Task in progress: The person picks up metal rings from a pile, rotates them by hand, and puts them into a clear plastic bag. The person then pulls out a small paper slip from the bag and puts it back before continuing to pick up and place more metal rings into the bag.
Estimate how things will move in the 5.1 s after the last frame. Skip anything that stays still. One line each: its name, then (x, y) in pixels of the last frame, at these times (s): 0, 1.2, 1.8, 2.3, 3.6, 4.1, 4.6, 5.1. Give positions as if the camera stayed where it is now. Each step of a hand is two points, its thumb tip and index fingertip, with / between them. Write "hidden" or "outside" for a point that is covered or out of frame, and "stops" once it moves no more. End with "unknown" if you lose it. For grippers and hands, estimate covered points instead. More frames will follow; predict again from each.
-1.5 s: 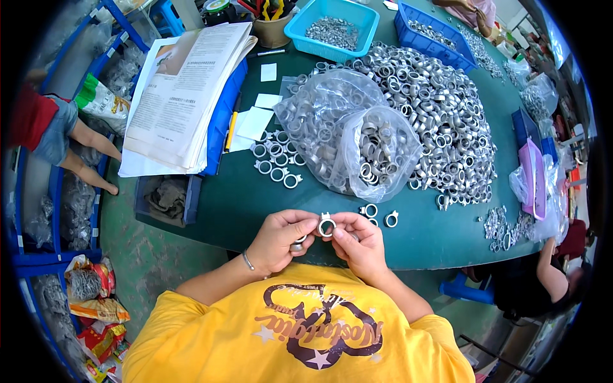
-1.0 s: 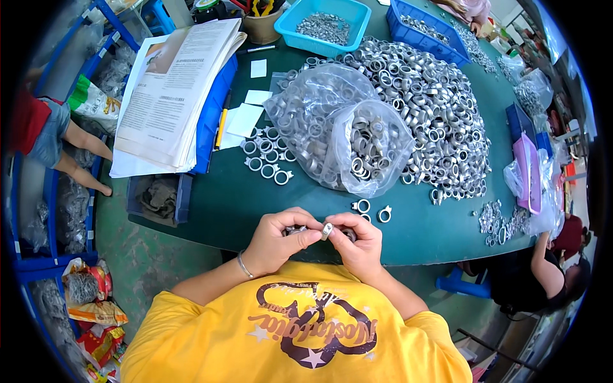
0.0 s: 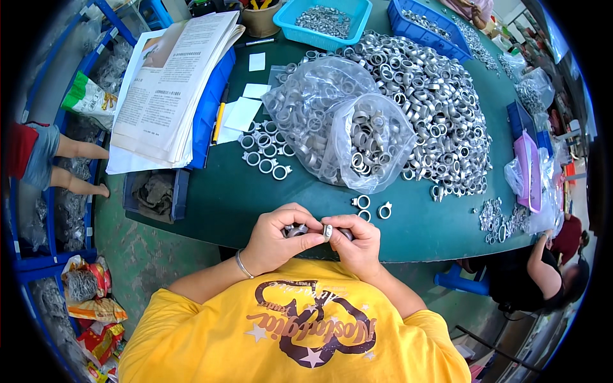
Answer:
handful of metal rings: (296, 230) (291, 231) (292, 219) (293, 222) (329, 229) (343, 217) (334, 207) (332, 213)
silver metal ring: (328, 231) (325, 224) (321, 216) (322, 220) hidden hidden hidden hidden
silver metal ring: hidden hidden hidden hidden hidden hidden (370, 165) (360, 203)
left hand: (321, 239)/(318, 230) (299, 217)/(300, 215) (312, 226)/(312, 214) (312, 229)/(311, 220) (338, 204)/(351, 212) (346, 188)/(352, 200) (344, 183)/(347, 185) (348, 202)/(351, 198)
right hand: (326, 231)/(325, 221) (334, 212)/(324, 207) (328, 222)/(328, 211) (324, 228)/(327, 215) (350, 217)/(348, 208) (370, 152)/(369, 134) (367, 173)/(373, 169) (354, 214)/(356, 206)

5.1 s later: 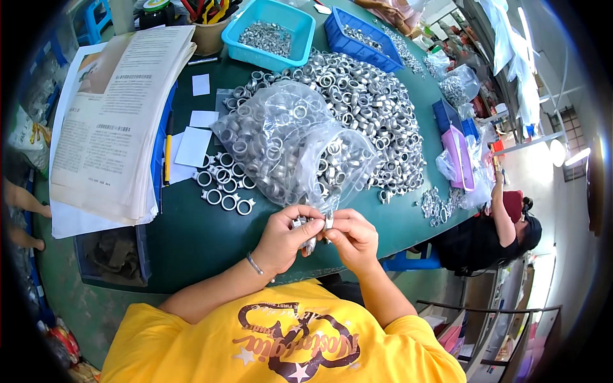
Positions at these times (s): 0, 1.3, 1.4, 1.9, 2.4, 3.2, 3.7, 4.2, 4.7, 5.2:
silver metal ring: (329, 222) (331, 222) (317, 232) hidden hidden hidden hidden hidden hidden hidden
silver metal ring: hidden hidden hidden hidden (323, 207) (318, 222) (320, 223) (321, 225) hidden hidden
silver metal ring: hidden hidden hidden hidden hidden hidden hidden hidden (337, 166) (335, 196)
left hand: (318, 223)/(319, 219) (306, 209)/(318, 220) (302, 208)/(317, 218) (295, 209)/(305, 211) (297, 207)/(307, 215) (307, 212)/(317, 216) (304, 209)/(315, 217) (302, 210)/(314, 220) (295, 206)/(308, 213) (300, 208)/(309, 218)
right hand: (325, 233)/(326, 225) (331, 235)/(330, 227) (327, 235)/(328, 226) (328, 150)/(332, 148) (332, 218)/(333, 211) (322, 231)/(328, 220) (324, 234)/(331, 224) (321, 238)/(343, 217) (340, 177)/(344, 172) (343, 201)/(337, 198)

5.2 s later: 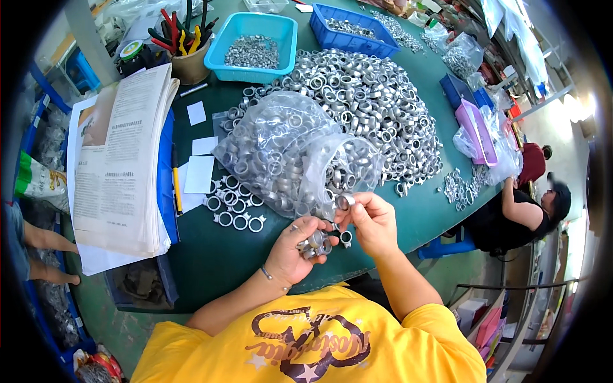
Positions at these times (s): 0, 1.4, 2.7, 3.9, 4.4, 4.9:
silver metal ring: (343, 202) (333, 228) (324, 228) hidden hidden hidden
left hand: (310, 219)/(322, 227) (317, 222)/(326, 227) (310, 219)/(328, 219) (322, 227)/(332, 228) (330, 234)/(337, 233) (327, 233)/(337, 234)
right hand: (352, 206)/(346, 204) (334, 241)/(352, 211) (345, 217)/(347, 211) (331, 239)/(344, 218) (342, 235)/(339, 218) (339, 238)/(340, 220)

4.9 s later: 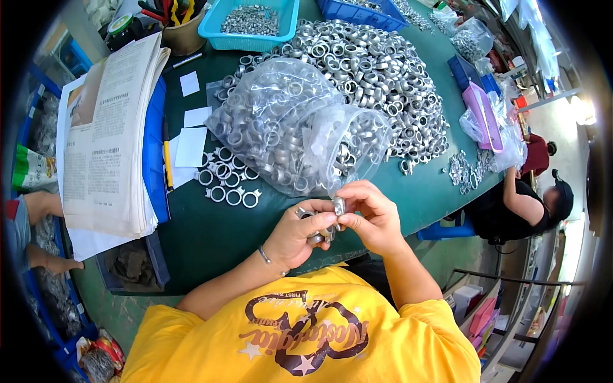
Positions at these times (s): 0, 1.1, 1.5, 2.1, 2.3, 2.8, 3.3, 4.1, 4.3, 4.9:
clear plastic bag of metal rings: (296, 128) (291, 125) (287, 123) outside (362, 25) (338, 234) (342, 281) (333, 251) (337, 250) (333, 242)
white paper slip with red writing: hidden hidden (267, 115) hidden hidden (309, 202) (365, 131) (275, 100) (288, 107) (309, 110)
handful of metal rings: (319, 233) (334, 118) hidden hidden hidden hidden hidden hidden hidden hidden
left hand: (327, 211)/(337, 211) (338, 111)/(336, 106) (249, 163)/(253, 142) unknown
right hand: (340, 216)/(341, 196) (351, 149)/(345, 166) (347, 87)/(338, 107) unknown

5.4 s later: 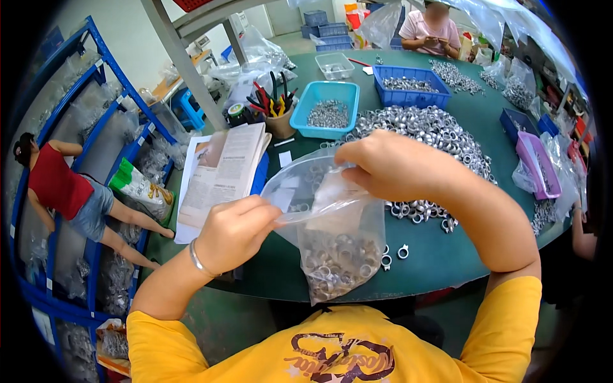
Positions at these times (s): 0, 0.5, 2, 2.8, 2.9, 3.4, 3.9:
clear plastic bag of metal rings: (333, 228) (335, 223) (239, 332) hidden hidden hidden hidden
white paper slip with red writing: (337, 199) (328, 251) hidden hidden hidden hidden hidden
left hand: (278, 228)/(277, 215) (310, 267)/(267, 182) (226, 328)/(230, 329) (307, 255)/(309, 255) (309, 252)/(311, 253) (303, 282)/(307, 282) (283, 362)/(281, 364)
right hand: (348, 174)/(342, 161) (412, 213)/(409, 201) (285, 296)/(271, 296) (305, 297)/(291, 301) (304, 298)/(291, 302) (307, 295)/(297, 299) (261, 296)/(253, 298)

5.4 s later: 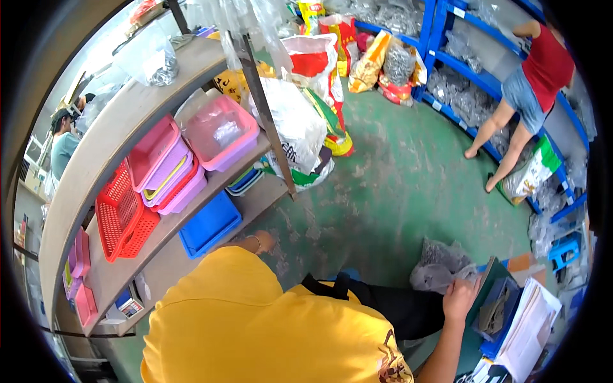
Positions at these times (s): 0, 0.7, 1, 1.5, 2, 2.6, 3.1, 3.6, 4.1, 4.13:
left hand: (266, 254)/(269, 250) (275, 253)/(282, 252) (304, 238)/(305, 238) (357, 220)/(361, 216) (436, 285)/(446, 281) (433, 374)/(433, 372) stops
right hand: (454, 285)/(454, 287) (449, 285)/(449, 288) (442, 283)/(443, 285) (433, 269)/(432, 270) outside unknown

